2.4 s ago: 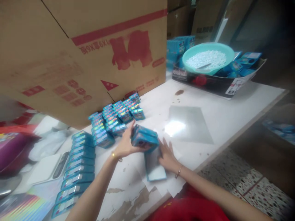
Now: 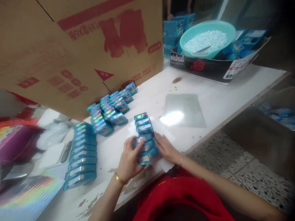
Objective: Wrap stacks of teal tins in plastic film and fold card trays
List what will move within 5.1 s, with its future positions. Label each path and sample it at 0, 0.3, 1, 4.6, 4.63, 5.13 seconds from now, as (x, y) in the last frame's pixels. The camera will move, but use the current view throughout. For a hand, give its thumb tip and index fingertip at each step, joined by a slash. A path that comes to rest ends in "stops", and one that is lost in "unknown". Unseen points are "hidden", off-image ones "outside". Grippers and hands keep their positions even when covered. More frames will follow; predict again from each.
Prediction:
bunch of teal tins: (143, 123) (143, 123) (143, 123) (115, 155) (106, 164) (117, 205)
bunch of teal tins: (146, 149) (151, 148) (152, 143) (132, 190) (124, 202) outside
teal and white card tray: (148, 140) (148, 138) (148, 135) (130, 169) (122, 179) outside
clear plastic film sleeve: hidden hidden (183, 110) (137, 155) (132, 157) (136, 163)
left hand: (146, 158)/(145, 138) (147, 158)/(154, 136) (161, 156)/(152, 131) unknown
right hand: (157, 144)/(153, 133) (158, 147)/(153, 136) (170, 128)/(169, 122) (133, 169)/(125, 166) (137, 165)/(129, 164) (143, 163)/(142, 166)

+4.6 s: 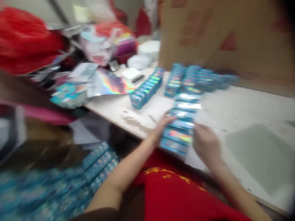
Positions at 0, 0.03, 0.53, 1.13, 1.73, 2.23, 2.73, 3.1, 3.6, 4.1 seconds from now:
bunch of teal tins: (186, 107) (177, 106) (164, 131) (178, 133) (181, 130) (177, 120) (173, 118) stops
bunch of teal tins: (177, 136) (169, 135) (140, 157) (152, 155) (156, 150) (159, 141) stops
teal and white card tray: (182, 126) (173, 124) (154, 148) (164, 146) (167, 142) (167, 132) stops
clear plastic film sleeve: (193, 126) (183, 122) (174, 129) (182, 117) (184, 113) (183, 110) (184, 108) (184, 104) (176, 105) (175, 110)
right hand: (179, 128)/(175, 121) (183, 131)/(177, 123) (179, 134)/(176, 135) (182, 127)/(177, 129) (185, 121)/(180, 120) (186, 123)/(182, 123) (189, 118)/(186, 116) (186, 117)/(184, 114) (180, 119)/(177, 114) (180, 128)/(180, 133)

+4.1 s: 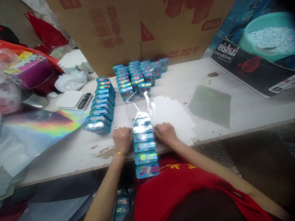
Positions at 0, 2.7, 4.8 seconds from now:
bunch of teal tins: (142, 129) (154, 126) outside
bunch of teal tins: (146, 159) (132, 132) outside
teal and white card tray: (144, 145) (144, 135) outside
clear plastic film sleeve: (141, 115) (143, 128) outside
left hand: (130, 129)/(129, 136) (121, 136)/(123, 140) outside
right hand: (156, 129)/(158, 133) (167, 123)/(173, 128) (83, 216)/(87, 215)

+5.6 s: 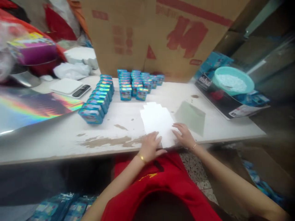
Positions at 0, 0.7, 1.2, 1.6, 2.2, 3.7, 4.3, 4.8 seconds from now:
teal and white card tray: (158, 124) (153, 123) (152, 122) (151, 123) (148, 131) (148, 121) stops
left hand: (166, 151)/(162, 137) (170, 144)/(167, 140) (169, 139)/(166, 142) (162, 136)/(161, 139) (150, 151)/(156, 144) (160, 135)/(158, 131) (159, 135)/(156, 134) (157, 133)/(157, 124)
right hand: (173, 131)/(172, 126) (182, 136)/(178, 129) (183, 138)/(180, 129) (181, 140)/(183, 130) (176, 138)/(172, 140) (168, 142)/(166, 135) (166, 142)/(167, 132) (166, 142)/(162, 134)

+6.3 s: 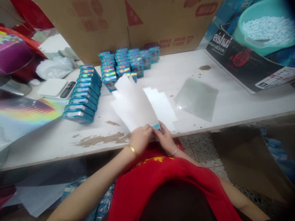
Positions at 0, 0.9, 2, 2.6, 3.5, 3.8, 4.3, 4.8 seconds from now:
teal and white card tray: (135, 107) (145, 115) (142, 115) (143, 114) (145, 116) (141, 120) (141, 120) (148, 116)
left hand: (149, 131)/(150, 132) (147, 125)/(145, 128) (143, 127)/(142, 126) (143, 127)/(142, 128) (145, 130)/(145, 132) (154, 128)/(157, 125) (157, 126)/(161, 124) (141, 129)/(143, 127)
right hand: (154, 127)/(154, 121) (163, 108)/(162, 109) (158, 123)/(158, 124) (155, 125)/(158, 123) (165, 117)/(169, 111) (163, 120)/(165, 111) (166, 118)/(165, 109) (169, 116)/(168, 108)

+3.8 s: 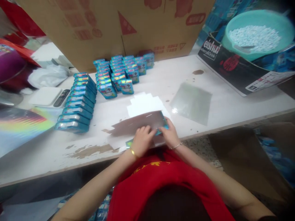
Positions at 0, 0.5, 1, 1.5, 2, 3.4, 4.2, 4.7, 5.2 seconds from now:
teal and white card tray: (138, 128) (138, 128) (145, 123) (143, 122) (147, 124) (144, 126) (142, 121) (142, 121) (147, 111)
left hand: (152, 136)/(155, 132) (154, 134)/(158, 131) (138, 137)/(141, 135) (148, 137)/(149, 135) (144, 143)/(149, 139) (133, 142)/(138, 142) (146, 138)/(133, 126) (143, 137)/(137, 125) (147, 135)/(147, 138)
right hand: (160, 127)/(161, 118) (163, 126)/(161, 116) (166, 123)/(165, 115) (160, 112)/(158, 105) (160, 143)/(151, 138) (159, 148)/(150, 141) (153, 134)/(151, 126) (148, 139)/(148, 139) (153, 134)/(157, 121)

